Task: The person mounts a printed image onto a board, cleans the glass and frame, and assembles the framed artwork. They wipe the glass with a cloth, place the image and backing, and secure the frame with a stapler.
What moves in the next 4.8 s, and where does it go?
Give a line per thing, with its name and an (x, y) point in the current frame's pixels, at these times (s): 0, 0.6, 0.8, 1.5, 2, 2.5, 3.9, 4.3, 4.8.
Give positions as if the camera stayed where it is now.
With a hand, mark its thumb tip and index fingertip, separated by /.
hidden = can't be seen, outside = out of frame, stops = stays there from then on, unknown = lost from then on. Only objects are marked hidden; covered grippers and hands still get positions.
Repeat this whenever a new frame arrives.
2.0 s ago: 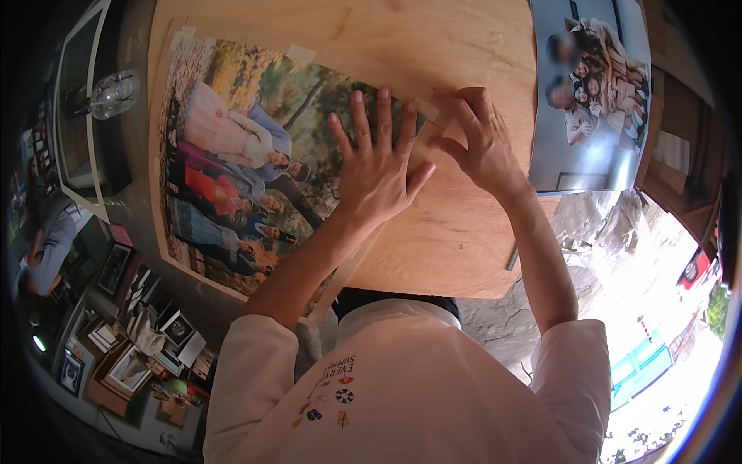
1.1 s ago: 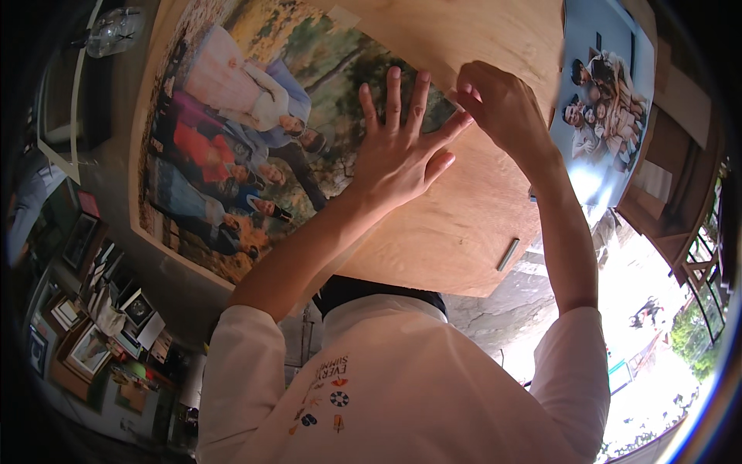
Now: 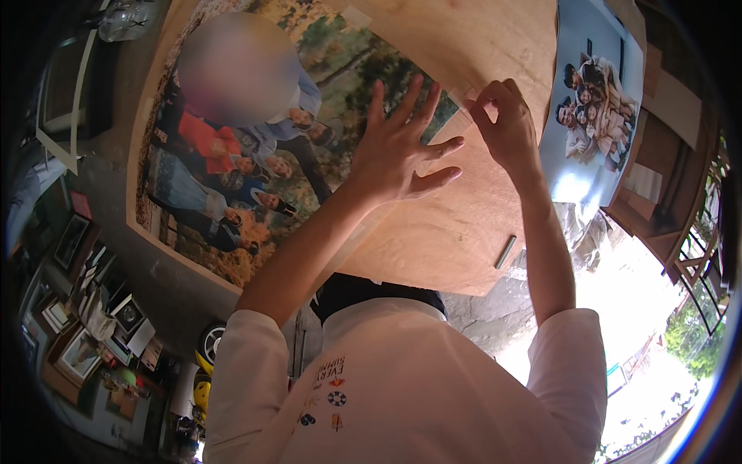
autumn family photo on backing board: (269, 142) (245, 174) (265, 138) (301, 148) (285, 143) (288, 130) (305, 132) (305, 133) (302, 127)
left hand: (453, 170)/(459, 144) (270, 192)/(280, 175) (182, 246)/(186, 244) (298, 282)/(304, 292) (278, 135)/(272, 111) (275, 138)/(273, 112) (468, 135)/(474, 53) (468, 136)/(473, 53) (470, 99)/(468, 56)
right hand: (469, 102)/(482, 100) (464, 189)/(465, 201) (356, 281)/(360, 285) (452, 204)/(455, 209) unknown

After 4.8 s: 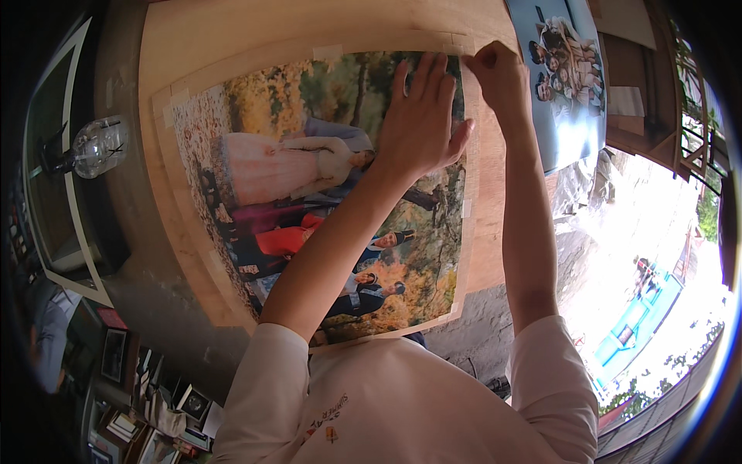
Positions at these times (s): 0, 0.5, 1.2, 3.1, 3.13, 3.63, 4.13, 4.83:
autumn family photo on backing board: (334, 195) (331, 194) (327, 207) (319, 208) (323, 208) (339, 212) stops
left hand: (467, 117)/(451, 79) (432, 87)/(435, 57) (420, 311)/(424, 295) (403, 191)/(419, 153) (409, 187)/(428, 149) (431, 184)/(461, 136) (431, 160)/(460, 135) (430, 163)/(462, 136)
right hand: (462, 58)/(478, 62) (460, 56)/(476, 63) (406, 219)/(429, 180) (422, 252)/(441, 236) (424, 257)/(443, 241) (423, 271)/(441, 254) (419, 275)/(433, 260) (385, 294)/(387, 287)

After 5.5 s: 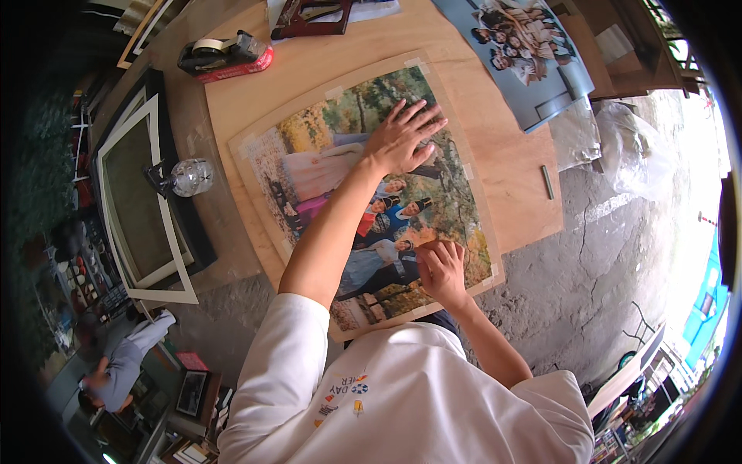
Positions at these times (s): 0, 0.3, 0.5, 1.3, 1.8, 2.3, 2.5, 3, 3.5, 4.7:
white mat border: (139, 209) (139, 209) (139, 209) (141, 231) (88, 281) (205, 378) (226, 396) (350, 247) (378, 216) (374, 213)
left hand: (432, 141)/(443, 112) (399, 148)/(405, 131) (356, 244)/(357, 234) (272, 386)/(271, 381) (235, 356)/(241, 345) (171, 386)/(170, 364) (196, 383)/(188, 360) (266, 300)/(263, 296) (295, 260)/(286, 249) (291, 254)/(285, 246)
right hand: (424, 258)/(420, 251) (426, 280)/(424, 273) (417, 286)/(413, 281) (197, 250)/(208, 249) (84, 344)/(85, 332) outside (493, 437)/(495, 414) (513, 269)/(508, 270) (502, 252)/(501, 243) (503, 251)/(500, 243)

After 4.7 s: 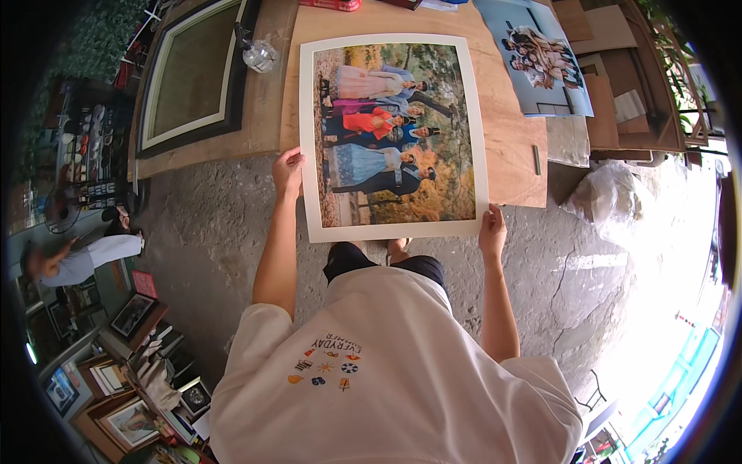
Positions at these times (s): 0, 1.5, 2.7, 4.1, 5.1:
white mat border: (392, 130) (392, 130) (392, 136) (391, 133) (404, 140)
left hand: (303, 156)/(301, 148) (324, 241)/(308, 224) (319, 239)/(305, 224) (393, 239)/(399, 232) (400, 258)/(411, 244)
right hand: (488, 213)/(487, 207) (483, 228)/(489, 225) (480, 227)/(487, 227) (481, 231)/(487, 219) outside

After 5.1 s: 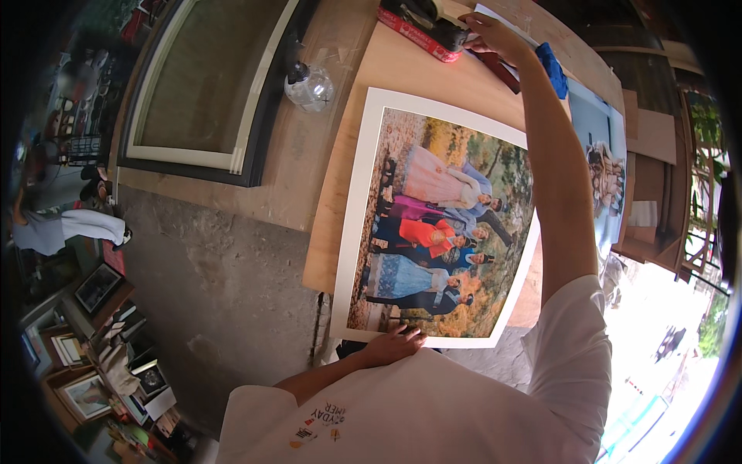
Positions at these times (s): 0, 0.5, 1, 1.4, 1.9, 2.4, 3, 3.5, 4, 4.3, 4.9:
autumn family photo on backing board: (443, 230) (443, 230) (441, 222) (435, 225) (428, 242) (430, 259) (430, 261) (431, 264) (431, 263) (429, 263) (422, 251)
white mat border: (443, 230) (443, 230) (441, 222) (435, 225) (428, 242) (430, 259) (430, 261) (431, 264) (431, 263) (429, 263) (422, 251)
left hand: (409, 354)/(422, 342) (412, 354)/(423, 343) (420, 344)/(430, 334) (414, 334)/(425, 326) (397, 335)/(414, 331) (396, 335)/(413, 331) unknown
right hand: (467, 20)/(461, 19) (487, 38)/(487, 33) (521, 190)/(523, 180) (491, 336)/(498, 327) (423, 350)/(423, 345) (415, 343)/(411, 339) (416, 342)/(412, 339) stops

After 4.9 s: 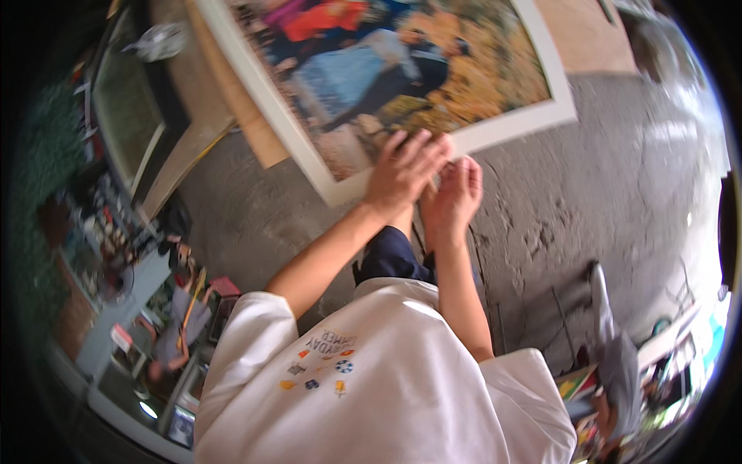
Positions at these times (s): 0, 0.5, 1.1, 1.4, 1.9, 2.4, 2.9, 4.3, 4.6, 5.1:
autumn family photo on backing board: (383, 46) (379, 21) (383, 7) (379, 17) (387, 11) (386, 28) (379, 11) outside outside outside
white mat border: (383, 46) (379, 21) (383, 7) (379, 17) (387, 11) (386, 28) (379, 11) outside outside outside
left hand: (429, 167)/(448, 150) (462, 161)/(471, 141) (469, 153)/(477, 134) (465, 154)/(473, 138) (481, 164)/(479, 143) (459, 149)/(470, 157) (448, 134)/(454, 135) (281, 132)/(270, 125) (329, 155)/(321, 150) (323, 160)/(317, 155)
right hand: (468, 163)/(465, 159) (485, 146)/(475, 127) (493, 133)/(487, 128) (488, 133)/(481, 129) (504, 81)/(500, 90) outside outside (462, 106)/(455, 101) (462, 132)/(458, 137) (562, 90)/(563, 84)

